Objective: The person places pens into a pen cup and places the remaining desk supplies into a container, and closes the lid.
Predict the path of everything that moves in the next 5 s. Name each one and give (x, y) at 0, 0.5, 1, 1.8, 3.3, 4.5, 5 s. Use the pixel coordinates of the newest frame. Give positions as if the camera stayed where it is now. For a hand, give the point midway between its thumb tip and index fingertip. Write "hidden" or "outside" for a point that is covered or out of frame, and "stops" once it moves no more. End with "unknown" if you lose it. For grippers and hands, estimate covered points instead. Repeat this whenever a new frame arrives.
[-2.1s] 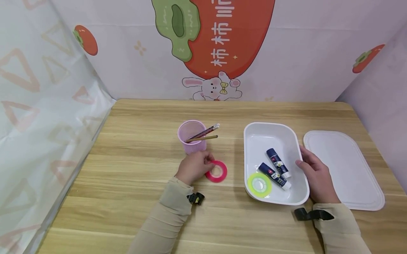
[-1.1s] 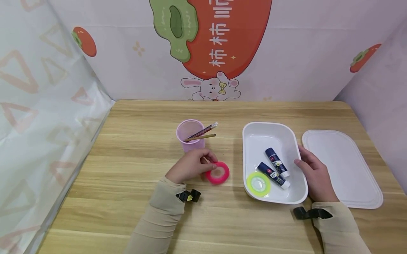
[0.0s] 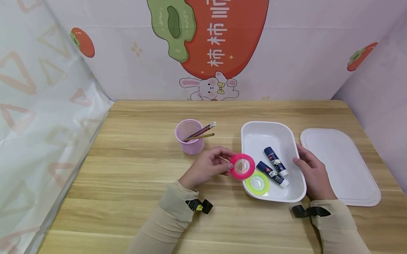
pink tape roll: (242, 167) (251, 172) (253, 174) (255, 178) stops
left hand: (235, 162) (244, 168) (245, 171) (247, 174) (248, 167) (249, 170) unknown
right hand: (297, 149) (297, 149) (297, 149) (297, 149) (296, 149) (327, 150) (342, 155)

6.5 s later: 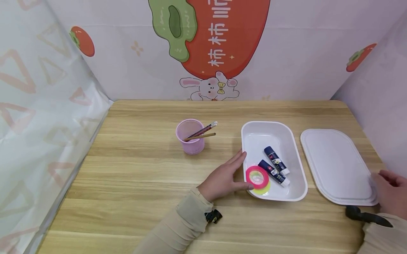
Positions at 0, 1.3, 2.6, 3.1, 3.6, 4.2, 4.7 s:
white plastic container lid: (340, 167) (344, 167) hidden hidden (342, 162) (327, 156) (307, 154)

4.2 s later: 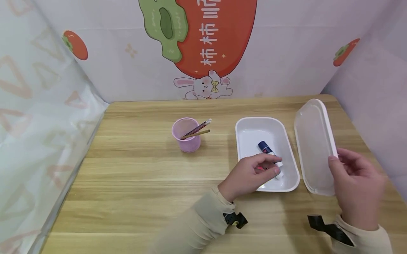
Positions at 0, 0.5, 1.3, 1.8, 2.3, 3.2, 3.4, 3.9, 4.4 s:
white plastic container lid: (316, 147) (297, 145) (288, 148) (284, 152) (284, 151) (284, 150) (281, 148) (274, 149) hidden
left hand: (283, 166) (298, 154) (285, 157) (277, 154) (274, 154) (264, 147) (258, 144) (246, 148) unknown
right hand: (336, 154) (307, 159) (279, 167) (285, 167) (315, 153) (307, 153) (307, 153) (302, 150) unknown

